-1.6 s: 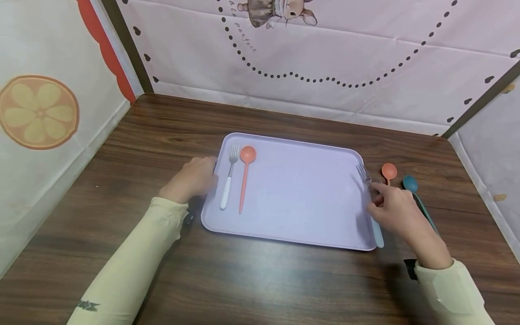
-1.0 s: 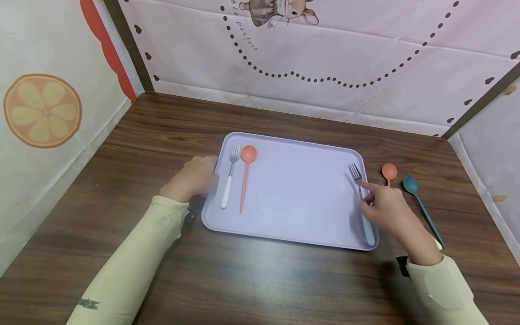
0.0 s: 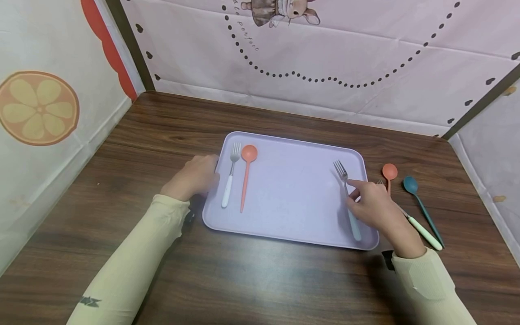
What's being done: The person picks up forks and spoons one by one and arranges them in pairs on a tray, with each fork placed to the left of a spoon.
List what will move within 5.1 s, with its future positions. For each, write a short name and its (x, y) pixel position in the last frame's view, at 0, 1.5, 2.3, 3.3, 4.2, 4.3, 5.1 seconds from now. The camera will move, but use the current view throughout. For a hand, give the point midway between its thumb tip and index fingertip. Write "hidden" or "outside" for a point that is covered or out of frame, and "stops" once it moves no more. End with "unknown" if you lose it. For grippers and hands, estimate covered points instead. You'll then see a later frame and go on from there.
fork with light blue handle: (349, 200) (326, 199) (311, 197) (301, 187) (304, 188) (304, 187) (291, 185)
right hand: (336, 189) (313, 190) (300, 188) (288, 179) (299, 191) (298, 196) (277, 206)

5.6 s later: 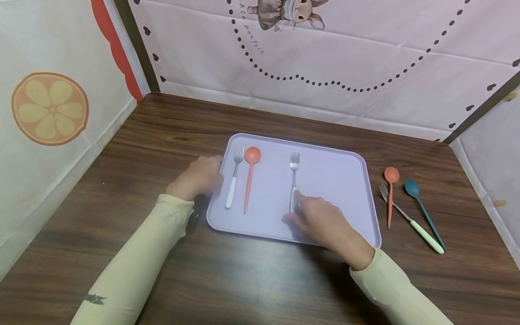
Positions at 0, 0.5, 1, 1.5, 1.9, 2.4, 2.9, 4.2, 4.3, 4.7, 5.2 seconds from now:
right hand: (280, 206) (293, 203) (304, 203) (313, 202) (318, 200) (324, 199) (329, 199) (347, 200) (348, 200) (353, 199) (362, 200)

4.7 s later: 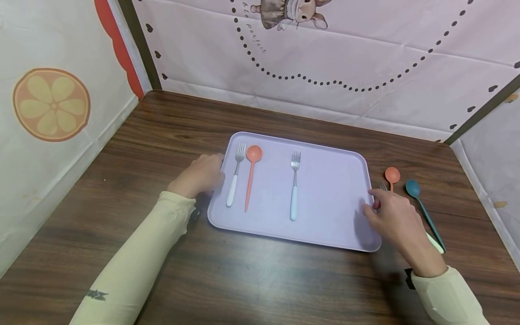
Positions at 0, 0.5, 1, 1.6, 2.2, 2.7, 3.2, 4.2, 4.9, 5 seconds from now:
coral plastic spoon: (392, 187) (392, 187) (392, 187) (390, 195) (389, 195) (390, 196) (387, 193) (375, 192) (364, 192) (363, 191)
right hand: (354, 199) (362, 199) (374, 207) (374, 210) (379, 212) (379, 214) (375, 205) (367, 202) (357, 201) (356, 201)

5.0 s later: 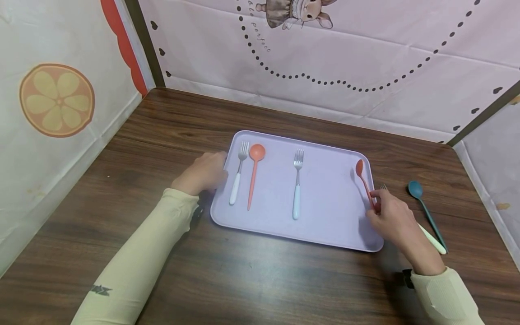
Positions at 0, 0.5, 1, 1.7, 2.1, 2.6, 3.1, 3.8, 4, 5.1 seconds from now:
coral plastic spoon: (368, 191) (362, 192) (359, 191) (351, 190) (346, 189) (339, 188) (332, 188) (323, 188) (322, 187) (313, 188)
right hand: (359, 201) (354, 202) (350, 201) (343, 200) (339, 199) (332, 198) (326, 197) (318, 197) (315, 196) (303, 203)

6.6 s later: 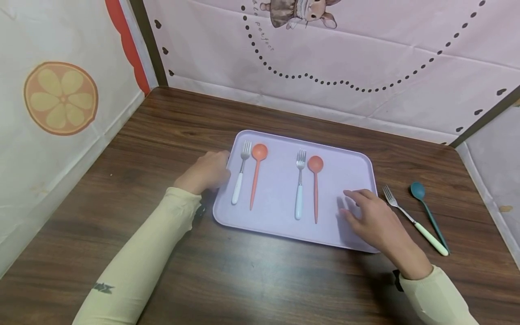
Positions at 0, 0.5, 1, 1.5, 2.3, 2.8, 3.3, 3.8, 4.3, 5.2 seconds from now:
fork with pale green handle: (414, 221) (414, 221) (414, 221) (414, 221) (414, 221) (414, 221) (414, 221) (405, 213) (408, 214) (400, 221)
right hand: (332, 202) (343, 201) (351, 200) (358, 202) (367, 204) (376, 204) (382, 209) (387, 211) (393, 217) (380, 213)

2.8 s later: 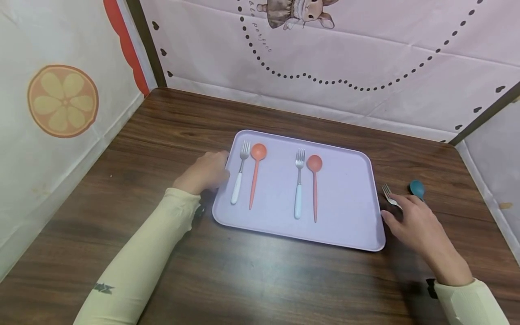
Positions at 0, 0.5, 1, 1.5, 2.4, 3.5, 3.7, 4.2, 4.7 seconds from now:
fork with pale green handle: (392, 200) (392, 200) (399, 216) (404, 214) (394, 221) (385, 217) (384, 214) (381, 211) (375, 209)
right hand: (374, 203) (380, 208) (386, 210) (391, 215) (378, 212) (369, 203) (369, 201) (366, 198) (360, 198)

